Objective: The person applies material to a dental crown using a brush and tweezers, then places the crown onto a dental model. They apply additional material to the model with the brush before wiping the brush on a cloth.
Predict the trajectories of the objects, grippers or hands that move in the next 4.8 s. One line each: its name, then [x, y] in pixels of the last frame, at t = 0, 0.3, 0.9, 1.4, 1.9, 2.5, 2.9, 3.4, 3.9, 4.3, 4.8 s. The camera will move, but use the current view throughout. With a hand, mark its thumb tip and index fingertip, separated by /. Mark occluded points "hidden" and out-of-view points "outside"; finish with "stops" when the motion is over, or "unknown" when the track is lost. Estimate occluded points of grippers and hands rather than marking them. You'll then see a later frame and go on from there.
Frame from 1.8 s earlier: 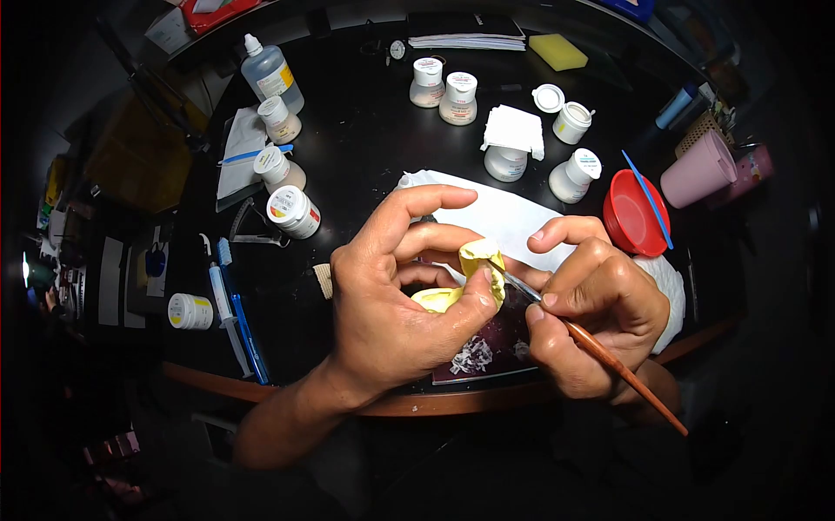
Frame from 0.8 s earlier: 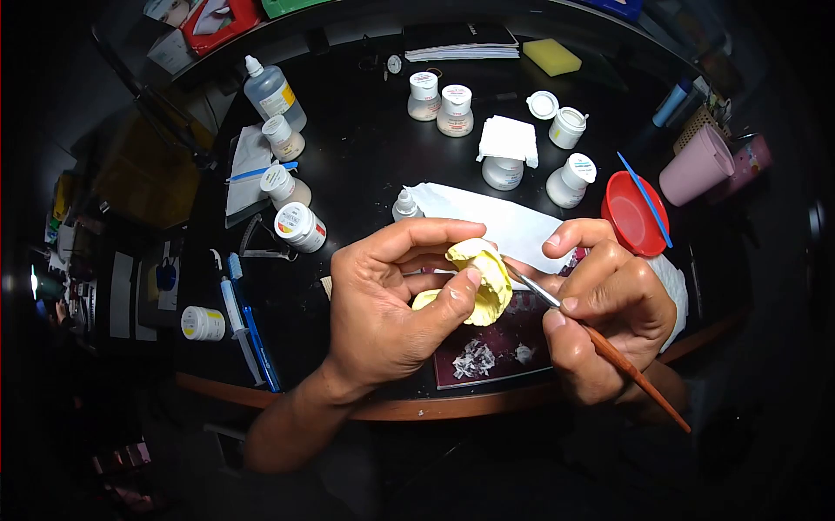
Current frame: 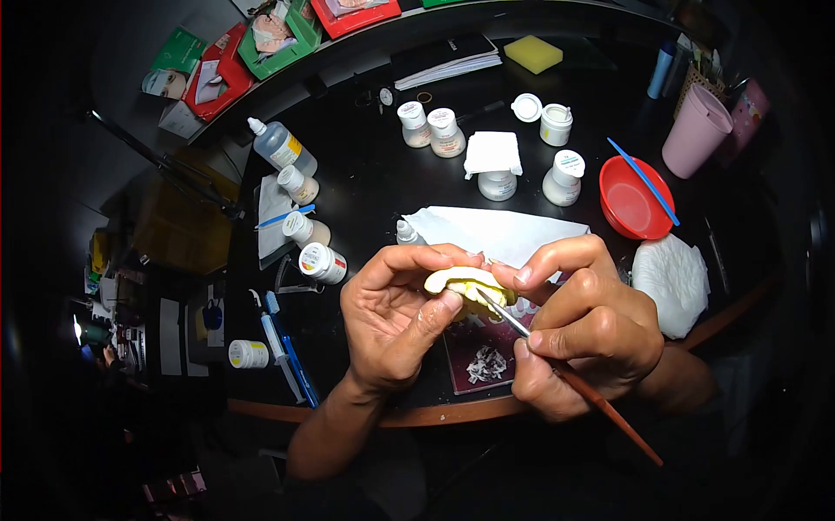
yellow dental model: [470, 287] [463, 289] [464, 279] [468, 272] [452, 254] [377, 224] [381, 237] [380, 245] [381, 241] stops
wooden-handled brush: [571, 378] [575, 362] [558, 324] [559, 315] [569, 284] [523, 383] [522, 362] stops
left hand: [452, 300]/[444, 261] [440, 296]/[436, 254] [447, 291]/[440, 247] [454, 281]/[450, 240] [428, 268]/[421, 233] [346, 240]/[327, 205] [360, 253]/[339, 231] [364, 264]/[344, 239] [369, 260]/[351, 233] [376, 252]/[359, 224] [373, 255]/[356, 222]
right hand: [522, 342]/[543, 347] [516, 330]/[535, 323] [500, 304]/[504, 272] [505, 285]/[502, 262] [523, 268]/[517, 225] [487, 367]/[485, 357] [486, 350]/[481, 339] [483, 350]/[477, 338] stops

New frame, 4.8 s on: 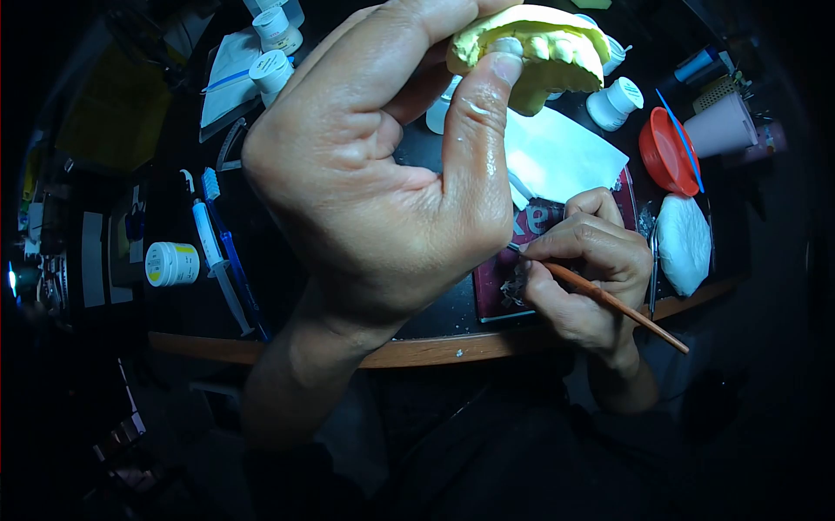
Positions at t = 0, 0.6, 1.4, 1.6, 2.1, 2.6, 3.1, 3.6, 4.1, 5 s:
yellow dental model: [535, 49] [535, 50] [582, 103] [589, 112] [591, 124] [594, 124] [592, 123] hidden hidden [589, 125]
wooden-handled brush: [590, 289] [597, 285] [675, 303] [665, 305] [657, 312] stops
left hand: [486, 71]/[486, 7] [491, 61]/outside [535, 119]/[554, 48] [541, 130]/[571, 60] [547, 140]/[585, 73] [551, 137]/[588, 75] [546, 141]/[586, 83] unknown
right hand: [534, 268]/[533, 254] [539, 269]/[535, 250] [618, 254]/[669, 235] [613, 246]/[652, 240] [598, 240]/[651, 246] [605, 245]/[642, 247] stops

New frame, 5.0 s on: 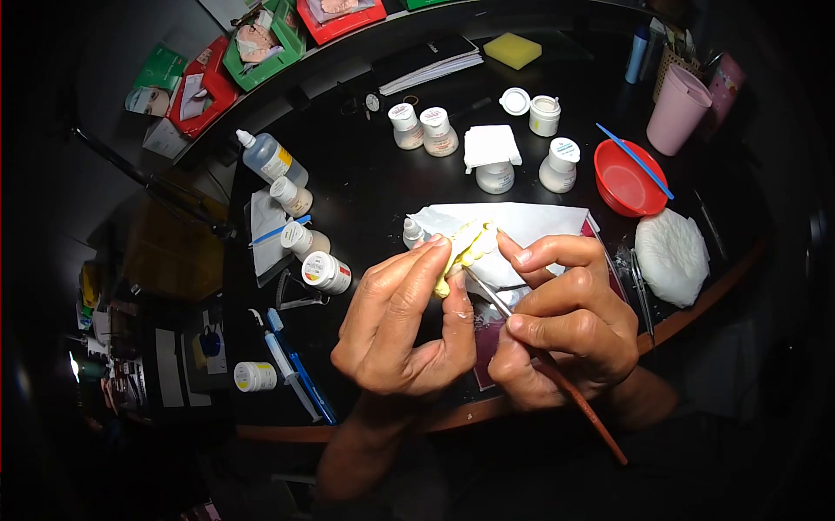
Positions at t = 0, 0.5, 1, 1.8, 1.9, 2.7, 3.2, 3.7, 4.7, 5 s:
yellow dental model: [467, 251] [467, 251] [466, 251] [467, 251] [463, 252] [464, 251] [463, 250] [460, 248] [481, 263] [467, 261]
wooden-handled brush: [549, 366] [549, 364] [548, 365] [551, 363] [553, 361] [538, 364] [541, 361] [537, 362] [646, 355] [684, 329]
left hand: [447, 280]/[445, 240] [449, 279]/[444, 241] [450, 275]/[443, 239] [451, 274]/[442, 237] [451, 273]/[438, 235] [451, 272]/[436, 234] [449, 273]/[433, 234] [448, 269]/[429, 230] [460, 272]/[457, 233] [444, 265]/[440, 229]
right hand: [501, 328]/[513, 326] [501, 329]/[513, 328] [500, 328]/[511, 326] [505, 327]/[516, 323] [508, 328]/[518, 324] [497, 332]/[504, 325] [502, 326]/[509, 319] [502, 322]/[503, 317] [608, 334]/[618, 320] [650, 295]/[663, 280]

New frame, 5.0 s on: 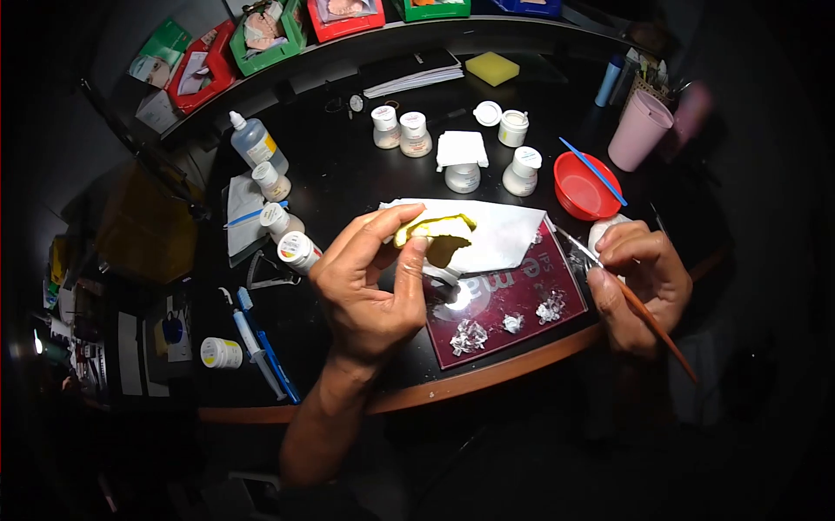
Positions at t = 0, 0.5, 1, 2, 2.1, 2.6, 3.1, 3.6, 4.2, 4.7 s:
yellow dental model: [437, 234] [445, 239] [449, 243] stops
wooden-handled brush: [631, 300] [661, 205] [690, 293] [535, 327] [522, 333] [523, 337] [518, 328] [519, 326] stops
left hand: [417, 237]/[417, 205] [428, 237]/[428, 206] [435, 243]/[431, 209] [445, 255]/[436, 217] [449, 257]/[440, 219] [450, 257]/[437, 217] [448, 260]/[440, 221] [446, 258]/[418, 203] [441, 257]/[406, 188] [448, 258]/[411, 193]
right hand: [599, 272]/[609, 257] [630, 199]/[632, 197] [665, 279]/[671, 272] [491, 306]/[502, 286] [478, 309]/[498, 298] [476, 317]/[493, 309] [474, 298]/[490, 294] [475, 293]/[487, 287] [478, 286]/[488, 285] [476, 286]/[488, 283]

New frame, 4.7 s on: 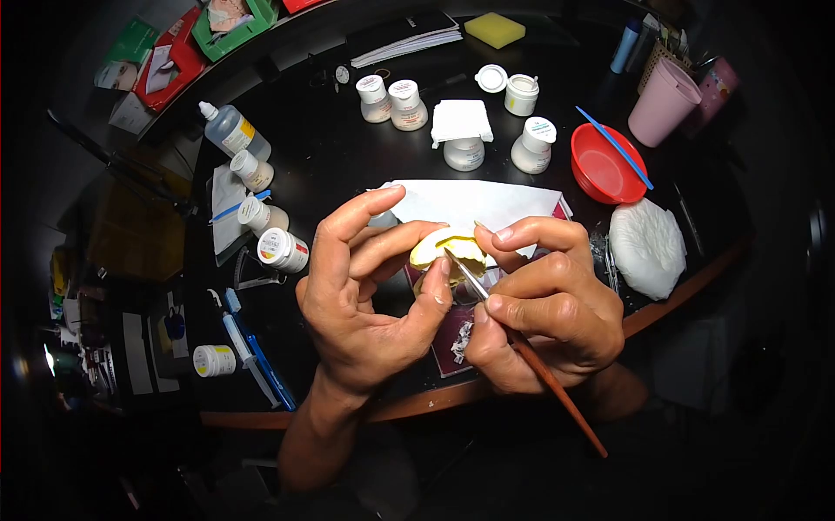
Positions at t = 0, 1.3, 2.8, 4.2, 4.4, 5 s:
yellow dental model: [447, 247] [359, 216] [444, 257] [456, 271] [452, 261] [454, 250]
wooden-handled brush: [527, 352] [533, 307] [552, 298] [578, 282] [546, 297] [540, 298]
small folded white tissue: hidden [429, 275] [467, 235] [493, 215] stops
left hand: [442, 265]/[391, 188] [346, 216]/[327, 185] [430, 262]/[412, 204] [439, 269]/[412, 204] [433, 271]/[410, 209] [448, 263]/[445, 225]
right hand: [476, 304]/[491, 305] [487, 280]/[489, 260] [483, 251]/[500, 248] [514, 221]/[527, 214] [464, 286]/[483, 238] [466, 272]/[482, 229]

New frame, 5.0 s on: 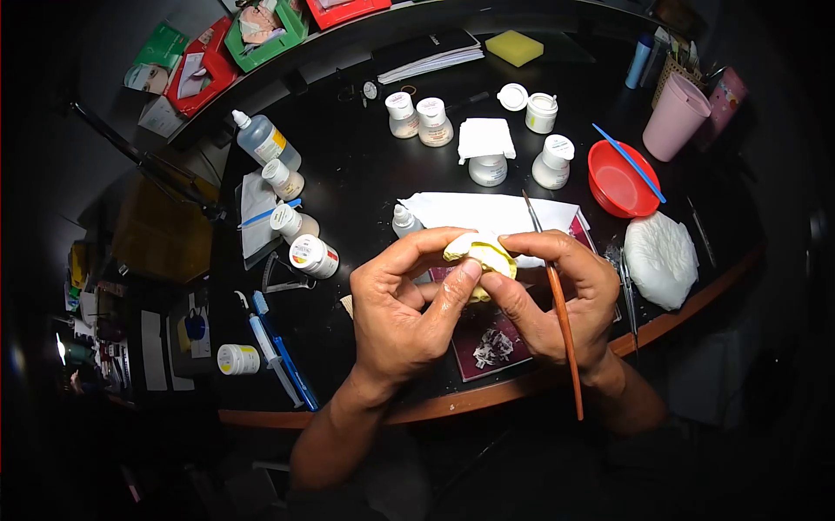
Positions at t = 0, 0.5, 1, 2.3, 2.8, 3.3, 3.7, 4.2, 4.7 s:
wooden-handled brush: [558, 302] [554, 336] [563, 349] [562, 355] [556, 354] [570, 359] [567, 362] [574, 350] [567, 349]
left hand: [476, 270]/[473, 235] [467, 268]/[457, 226] [472, 273]/[457, 231] [473, 275]/[461, 230] [462, 268]/[450, 227] [462, 266]/[452, 225] [460, 266]/[452, 227] [474, 270]/[461, 232] [472, 272]/[461, 235]
right hand: [492, 278]/[507, 239] [515, 322]/[528, 300] [514, 321]/[537, 315] [513, 320]/[533, 317] [512, 322]/[531, 321] [523, 326]/[540, 323] [521, 328]/[539, 328] [529, 315]/[542, 306] [518, 312]/[532, 301]

